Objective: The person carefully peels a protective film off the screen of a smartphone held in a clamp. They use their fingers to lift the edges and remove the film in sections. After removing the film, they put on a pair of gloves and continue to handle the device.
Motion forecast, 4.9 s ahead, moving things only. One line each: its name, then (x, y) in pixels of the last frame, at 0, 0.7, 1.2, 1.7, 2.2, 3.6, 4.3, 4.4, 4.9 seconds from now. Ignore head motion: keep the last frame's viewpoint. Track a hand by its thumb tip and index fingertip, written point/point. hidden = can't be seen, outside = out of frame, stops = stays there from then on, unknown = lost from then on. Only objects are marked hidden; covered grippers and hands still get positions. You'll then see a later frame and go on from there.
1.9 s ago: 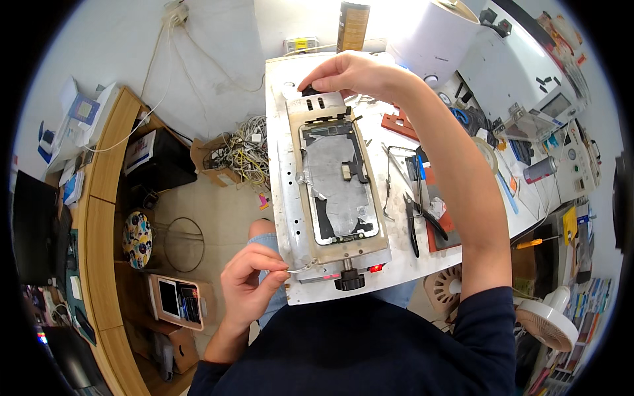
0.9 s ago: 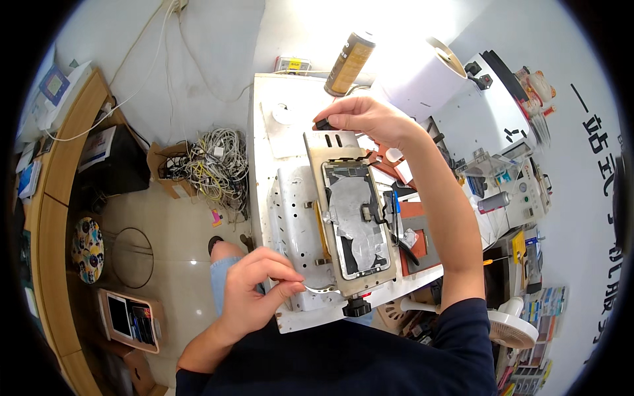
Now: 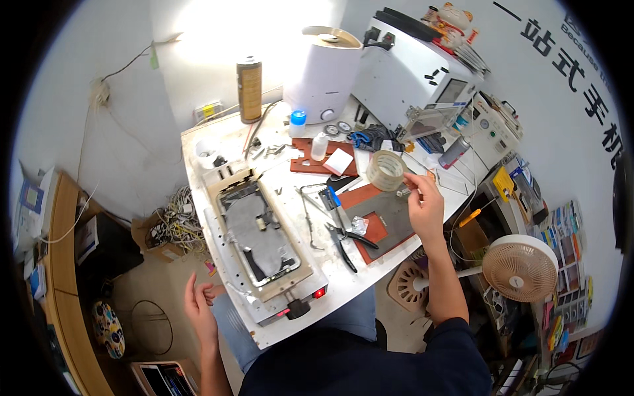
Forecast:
gray knit glove with blue cuff: (374, 139) (374, 139) (399, 67) (477, 5) (495, 110) (382, 187) (436, 155) (433, 140) (393, 178)
roll of clear tape: (386, 170) (430, 168) stops
small white cloth: hidden (388, 157) (398, 168) (413, 183) hidden (552, 112) stops
left hand: (206, 291)/(199, 278) (234, 366)/(220, 355) outside/(215, 395) (285, 299)/(262, 257) (437, 206)/(440, 181) (346, 172)/(369, 160) (390, 217)/(393, 192) (390, 211)/(388, 177) (353, 218)/(358, 208)
right hand: (407, 186)/(404, 173) (422, 183)/(426, 172) (366, 139)/(371, 139) (423, 115)/(412, 116) (424, 173)/(423, 160) (403, 254)/(421, 241) (421, 137)/(409, 145) (428, 121)/(410, 130) (392, 214)/(395, 196)

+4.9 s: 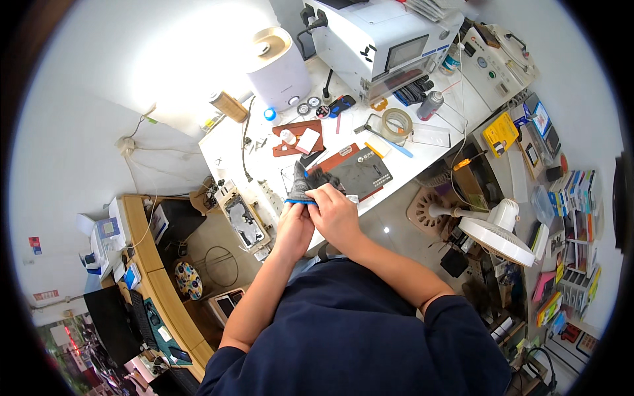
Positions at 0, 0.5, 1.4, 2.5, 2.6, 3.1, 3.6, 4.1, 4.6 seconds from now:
gray knit glove with blue cuff: (307, 184) (305, 185) (277, 195) (268, 289) (270, 289) (266, 284) (269, 289) (269, 273) (239, 274)
small white cloth: (353, 199) (353, 199) (353, 199) (354, 151) (353, 151) (360, 149) stops
small black and red wire spool: (322, 112) (322, 112) (322, 112) (322, 112) (322, 112) (322, 112) (324, 113) (303, 146) (224, 241)
left hand: (301, 200)/(305, 192) (280, 184)/(296, 174) (277, 164)/(274, 150) (280, 275)/(273, 248) (281, 276)/(275, 250) (278, 276)/(271, 247) (280, 288)/(278, 266) (283, 256)/(285, 239) (263, 268)/(246, 226)
right hand: (309, 208)/(309, 196) (300, 226)/(299, 219) (282, 244)/(279, 240) (365, 154)/(366, 149) (365, 148)/(366, 142) (343, 155)/(344, 152) (327, 114)/(338, 109) (317, 147)/(317, 142) (251, 239)/(245, 221)

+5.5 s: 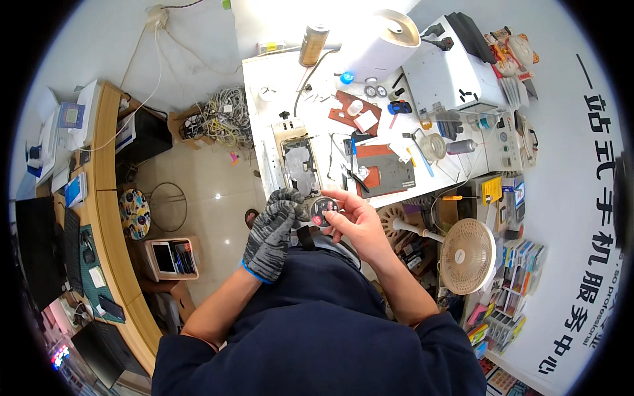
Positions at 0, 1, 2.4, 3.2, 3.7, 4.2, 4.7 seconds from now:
gray knit glove with blue cuff: (271, 236) (262, 233) (246, 241) (251, 252) (244, 180) (253, 164) (245, 157)
small black and red wire spool: (323, 211) (313, 213) (295, 215) (274, 229) (259, 150) (283, 140) (272, 140)
left hand: (288, 210)/(297, 203) (282, 201)/(294, 197) (225, 218)/(261, 225) (276, 242)/(269, 241) (260, 162)/(252, 162) (281, 159)/(269, 153) (264, 148)/(250, 144)
right hand: (328, 215)/(321, 195) (319, 224)/(316, 198) (291, 240)/(288, 214) (321, 172)/(314, 168) (305, 145)/(311, 126) (304, 141)/(304, 128) (304, 141)/(304, 131)

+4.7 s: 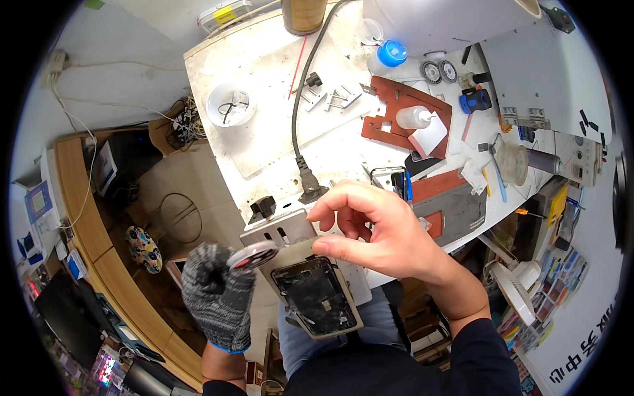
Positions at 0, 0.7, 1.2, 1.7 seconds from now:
gray knit glove with blue cuff: (218, 295) (279, 353) (275, 375) (240, 377)
small black and red wire spool: (253, 255) (327, 355) (327, 364) (283, 379)
left hand: (246, 262)/(220, 255) (320, 365)/(323, 339) (310, 368)/(309, 356) (276, 384)/(280, 368)
right hand: (319, 250)/(314, 219) (347, 356)/(328, 354) (343, 368)/(337, 359) (295, 385)/(283, 378)

